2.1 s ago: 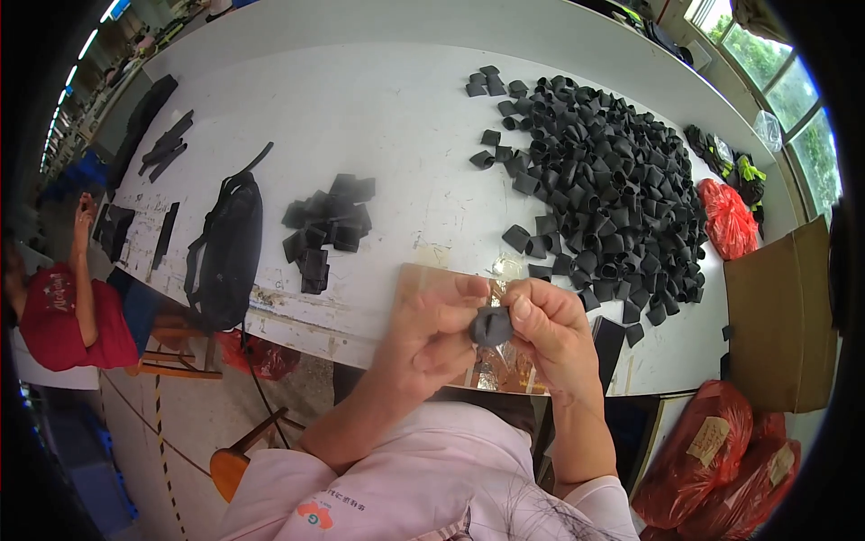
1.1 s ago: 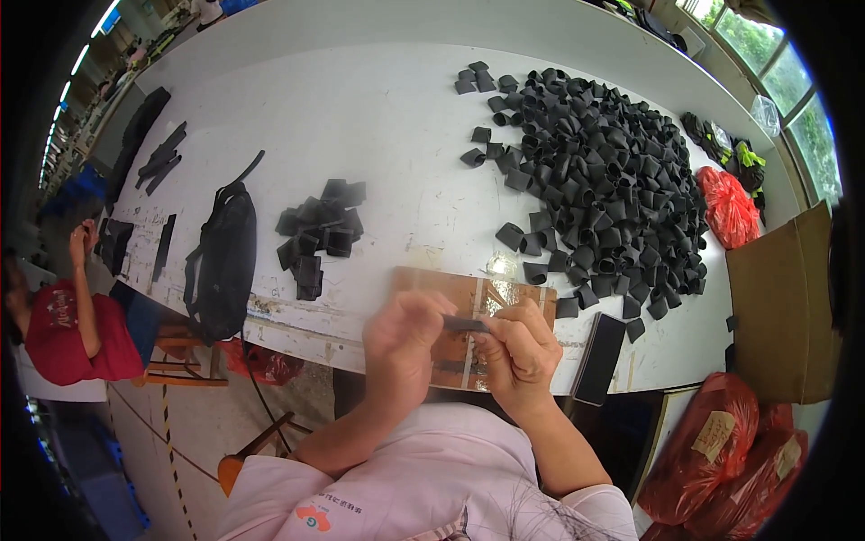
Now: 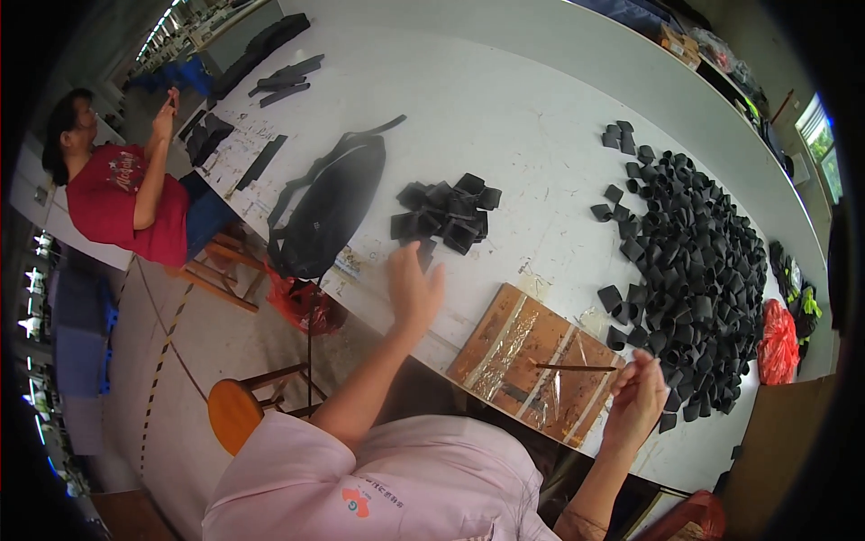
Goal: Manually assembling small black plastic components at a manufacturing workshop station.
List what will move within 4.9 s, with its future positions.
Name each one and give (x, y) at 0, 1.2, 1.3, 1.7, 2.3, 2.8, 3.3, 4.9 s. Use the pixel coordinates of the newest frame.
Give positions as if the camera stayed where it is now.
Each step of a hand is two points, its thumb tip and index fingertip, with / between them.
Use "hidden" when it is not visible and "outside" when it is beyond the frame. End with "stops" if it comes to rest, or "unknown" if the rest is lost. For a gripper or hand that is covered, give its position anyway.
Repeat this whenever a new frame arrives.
small black sleeve piece: (424, 253) (580, 382) (577, 397) (611, 392) (631, 376) (626, 370) (618, 369) hidden
left hand: (444, 270)/(426, 249) (547, 384)/(549, 379) (551, 385)/(552, 376) (557, 368)/(566, 356) (583, 362)/(600, 333) (554, 340)/(557, 340) (572, 356)/(576, 345) (471, 311)/(477, 315)
right hand: (657, 359)/(639, 352) (569, 386)/(575, 376) (565, 386)/(569, 377) (599, 382)/(584, 389) (593, 372)/(606, 356) (582, 375)/(599, 363) (577, 382)/(586, 357) (523, 343)/(515, 348)

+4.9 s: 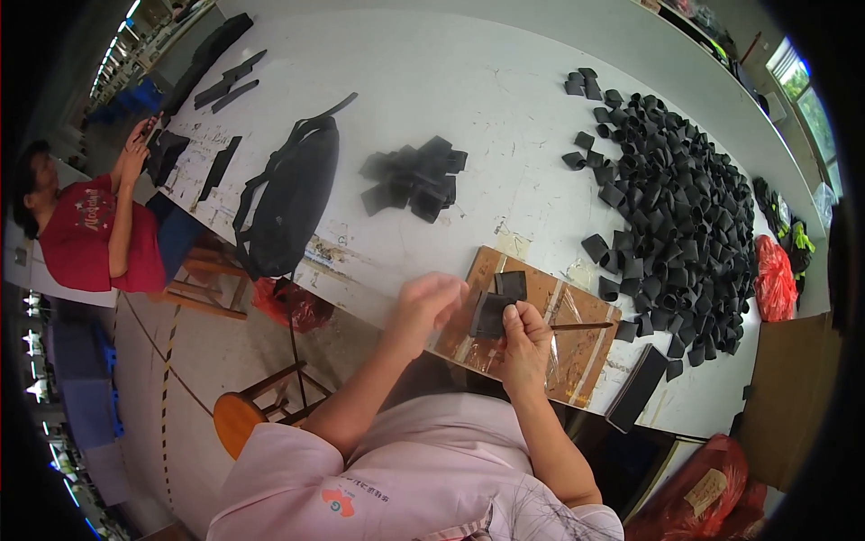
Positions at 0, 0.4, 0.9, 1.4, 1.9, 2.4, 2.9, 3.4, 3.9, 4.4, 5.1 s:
small black sleeve piece: (492, 316) (495, 333) (505, 354) (499, 357) (512, 359) (534, 357) (579, 321) (568, 331) (579, 329) (570, 323) (609, 318)
left hand: (448, 280)/(455, 284) (477, 325)/(478, 323) (486, 341)/(489, 338) (480, 350)/(485, 347) (508, 363)/(506, 355) (530, 362)/(535, 347) (558, 308)/(573, 292) (555, 318)/(563, 299) (572, 318)/(574, 303) (553, 316)/(558, 304) (556, 327)/(556, 292)
right hand: (508, 306)/(502, 312) (508, 318)/(500, 329) (517, 339)/(509, 350) (514, 341)/(508, 357) (511, 362)/(517, 352) (547, 364)/(547, 362) (600, 301)/(586, 318) (586, 306)/(576, 333) (564, 346)/(595, 315) (573, 334)/(586, 324) (604, 340)/(609, 345)

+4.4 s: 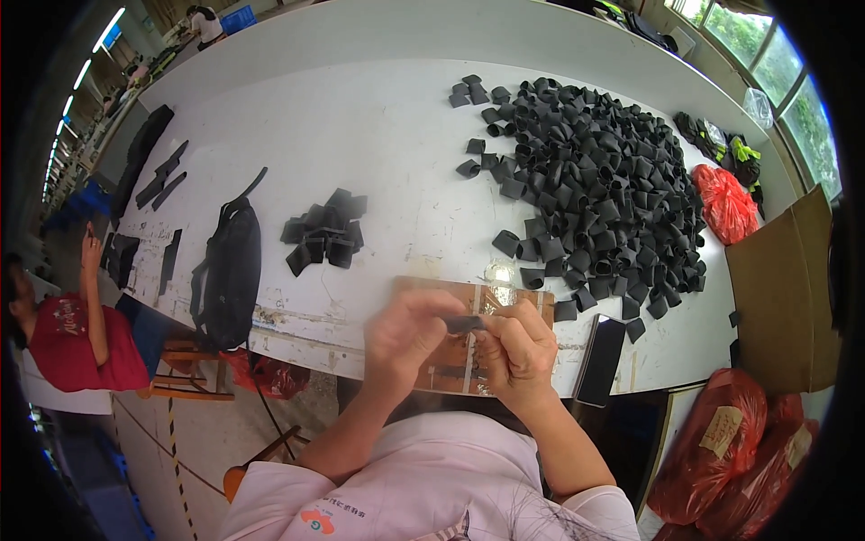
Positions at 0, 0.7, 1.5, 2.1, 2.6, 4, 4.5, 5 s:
small black sleeve piece: (465, 323) (503, 308) (483, 352) hidden hidden hidden hidden hidden
small black sleeve piece: (429, 305) (429, 305) (429, 305) (433, 306) (467, 371) (486, 381) (490, 345) (473, 325)
left hand: (439, 322)/(444, 310) (450, 331)/(442, 300) (473, 368)/(468, 368) (422, 312)/(416, 303) (449, 365)/(445, 360) (432, 328)/(432, 318) (471, 349)/(474, 339) (437, 304)/(446, 300)
right hand: (480, 333)/(485, 320) (504, 330)/(513, 334) (489, 369)/(495, 360) (624, 227)/(621, 219) (469, 362)/(460, 362) (505, 353)/(494, 370) (516, 324)/(499, 338) (509, 301)/(490, 314)

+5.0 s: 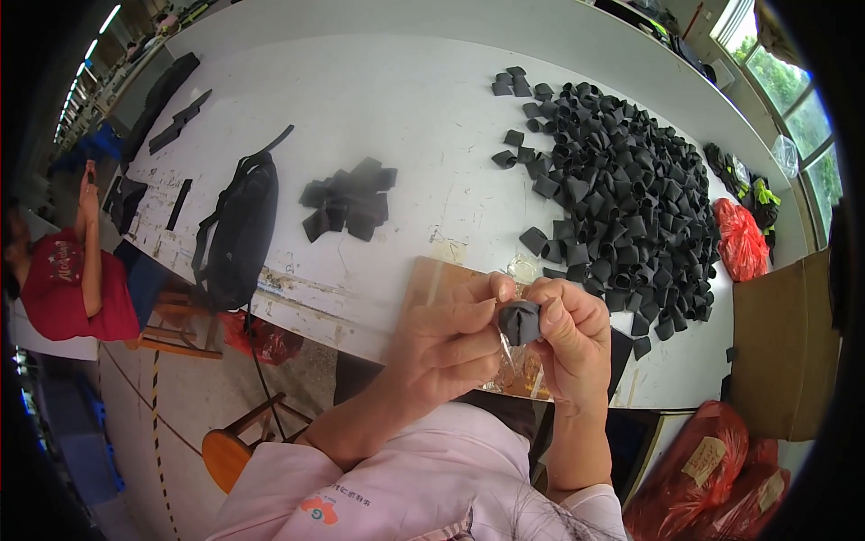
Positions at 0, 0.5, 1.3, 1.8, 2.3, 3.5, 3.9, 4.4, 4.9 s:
small black sleeve piece: (519, 322) (501, 323) (498, 309) (498, 314) (505, 304) hidden (549, 352) (547, 357) hidden
left hand: (484, 295)/(494, 292) (478, 312)/(491, 296) (462, 295)/(475, 293) (494, 318)/(503, 298) (494, 313)/(494, 309) (476, 353)/(474, 350) (539, 365)/(550, 337) (531, 351)/(537, 347) (436, 310)/(434, 304)
right hand: (556, 302)/(531, 313) (521, 301)/(509, 317) (498, 330)/(517, 309) (504, 332)/(516, 306) (519, 318)/(526, 314) (561, 344)/(543, 339) (592, 355)/(581, 359) (555, 356)/(562, 348) (663, 279)/(659, 265)

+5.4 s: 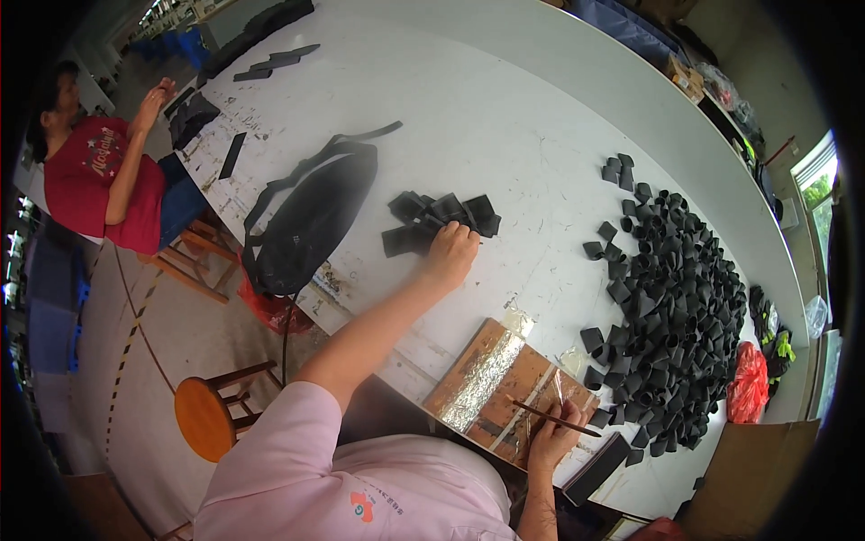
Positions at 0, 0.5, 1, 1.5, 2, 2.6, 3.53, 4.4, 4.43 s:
handful of flat black pieces: (447, 220) (468, 336) (476, 337) stops
small bunch of flat black pieces: (409, 207) (409, 207) (446, 224) (451, 300) (459, 312) stops
small black sleeve piece: hidden hidden hidden hidden (520, 454) (530, 447) (536, 429) (557, 425) (557, 424)
left hand: (465, 249)/(470, 242) (454, 320)/(469, 297) (447, 229)/(450, 226) (471, 313)/(476, 304) (518, 449)/(528, 439) (530, 444)/(528, 442) (530, 430)/(536, 412) (555, 408)/(561, 398) (557, 408)/(564, 398)
right hand: (561, 409)/(567, 406) (565, 408)/(567, 408) (564, 409)/(564, 409) (563, 405)/(562, 406) (514, 459)/(518, 451) (509, 461)/(539, 447) (541, 429)/(549, 425) (579, 414)/(566, 430) (580, 412)/(566, 429)

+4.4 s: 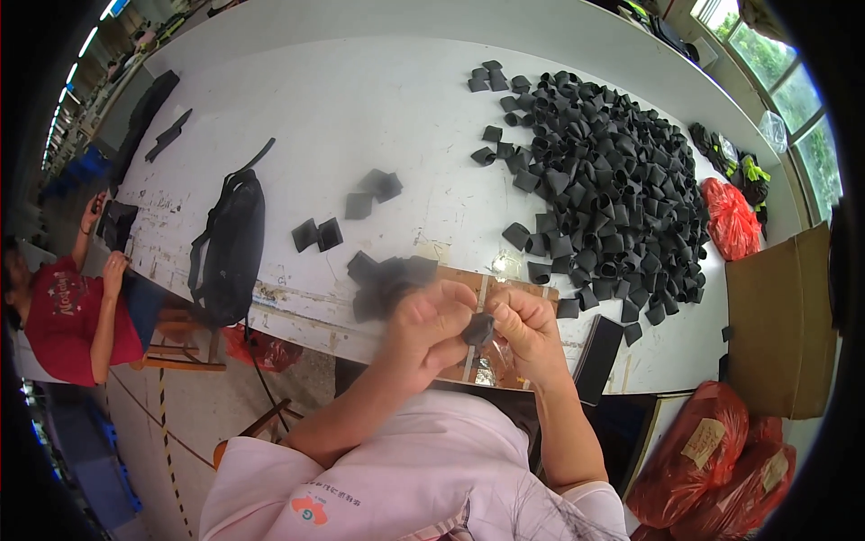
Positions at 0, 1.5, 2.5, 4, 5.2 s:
small black sleeve piece: (477, 329) (468, 314) (510, 295) hidden hidden
left hand: (463, 311)/(470, 299) (436, 310)/(446, 304) (472, 325)/(480, 303) (344, 258)/(343, 258) (480, 350)/(476, 348)
right hand: (498, 307)/(496, 330) (492, 332)/(497, 315) (515, 314)/(525, 330) (480, 358)/(481, 360) (489, 351)/(494, 341)

